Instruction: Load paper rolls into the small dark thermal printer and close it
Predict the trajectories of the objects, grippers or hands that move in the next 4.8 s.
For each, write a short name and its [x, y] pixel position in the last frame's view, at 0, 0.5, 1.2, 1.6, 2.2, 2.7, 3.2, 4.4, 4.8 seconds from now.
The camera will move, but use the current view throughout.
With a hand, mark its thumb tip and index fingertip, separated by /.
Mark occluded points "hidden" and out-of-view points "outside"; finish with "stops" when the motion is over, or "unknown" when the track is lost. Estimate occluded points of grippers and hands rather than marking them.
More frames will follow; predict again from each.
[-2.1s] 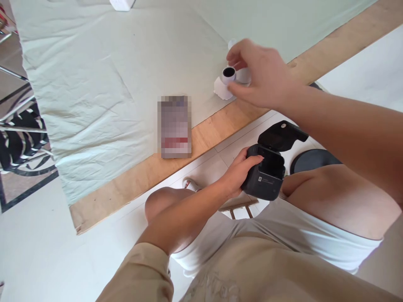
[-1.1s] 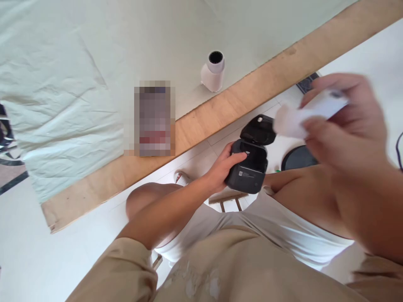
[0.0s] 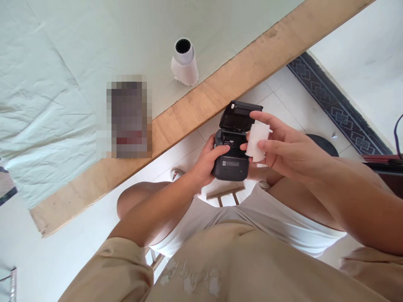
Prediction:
small dark thermal printer: [231, 154] [233, 157] [233, 156] [240, 158] [230, 156] [231, 156] [232, 157] [233, 161] [232, 165]
white paper roll with narrow core: [258, 141] [246, 146] [235, 153] [241, 177] [232, 173] [231, 173] [235, 155] [291, 60] [233, 31]
left hand: [233, 144]/[225, 137] [235, 147]/[225, 135] [237, 158]/[225, 134] [243, 168]/[232, 136] [226, 147]/[225, 132] [217, 147]/[227, 131] [226, 143]/[227, 135] [230, 146]/[229, 141] [229, 150]/[228, 142]
right hand: [250, 142]/[247, 116] [243, 152]/[239, 137] [247, 153]/[249, 154] unknown

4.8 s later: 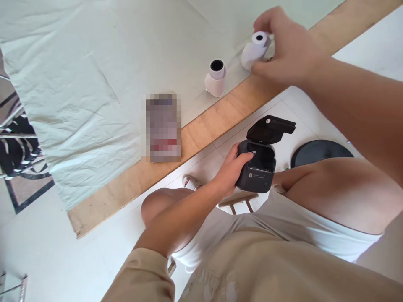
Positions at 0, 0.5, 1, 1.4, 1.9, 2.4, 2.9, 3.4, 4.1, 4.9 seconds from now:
small dark thermal printer: [256, 166] [256, 164] [254, 162] [255, 156] [259, 151] [268, 152] [259, 153] [259, 150] [258, 155] [253, 157]
thin paper roll with wide black core: [216, 77] [213, 72] [331, 109] [269, 144] [265, 151] [268, 170] [261, 171] [260, 167] [262, 154] [280, 139]
left hand: [254, 152]/[250, 145] [254, 149]/[251, 144] [252, 148]/[250, 143] [252, 143]/[248, 139] [265, 147]/[252, 134] [277, 161]/[256, 134] [266, 150]/[251, 132] [247, 128]/[250, 130] [259, 141]/[253, 135] [255, 141]/[248, 137]
right hand: [260, 66]/[254, 29] [220, 83]/[204, 57] [311, 121]/[310, 93] [269, 148]/[268, 140] [265, 165]/[269, 166] [313, 120]/[296, 110] [260, 155]/[256, 130] [263, 155]/[259, 127] [289, 136]/[283, 140] [286, 144]/[277, 127]

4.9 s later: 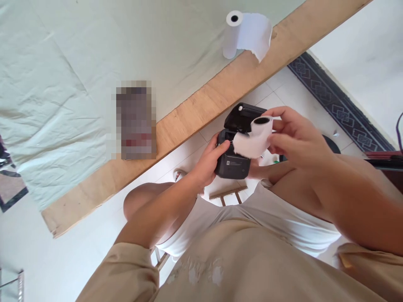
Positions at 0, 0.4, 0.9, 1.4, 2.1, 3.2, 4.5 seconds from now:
white paper roll with narrow core: [232, 34] [232, 34] [232, 34] [242, 28] [286, 107] [238, 149] [236, 170]
thin paper roll with wide black core: [258, 136] [275, 112] [187, 74] stops
left hand: [233, 137]/[230, 133] [236, 135]/[233, 132] [235, 140]/[233, 137] [237, 139]/[235, 135] [236, 136]/[234, 134] [239, 145]/[232, 131] [238, 150]/[230, 129]
right hand: [263, 141]/[257, 123] [250, 127]/[256, 109] [195, 66]/[177, 34] [233, 40]/[238, 12] [269, 115]/[279, 75] [239, 163]/[242, 165] [238, 155]/[234, 123]

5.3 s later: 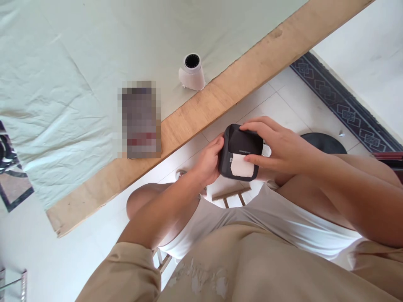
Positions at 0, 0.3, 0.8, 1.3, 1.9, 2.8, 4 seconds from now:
white paper roll with narrow core: [242, 165] [242, 158] [246, 153] [244, 110] [240, 34] [241, 39] [241, 39]
thin paper roll with wide black core: [193, 71] [193, 71] [193, 71] [193, 71] [193, 71] [282, 129] [249, 152]
left hand: [232, 133]/[235, 133] [232, 130]/[237, 134] [244, 137]/[238, 132] [239, 135]/[232, 137] [241, 138]/[238, 138] [239, 137]/[236, 139] [254, 156]/[240, 134]
right hand: [244, 156]/[237, 130] [254, 142]/[248, 129] [247, 143]/[246, 146] unknown

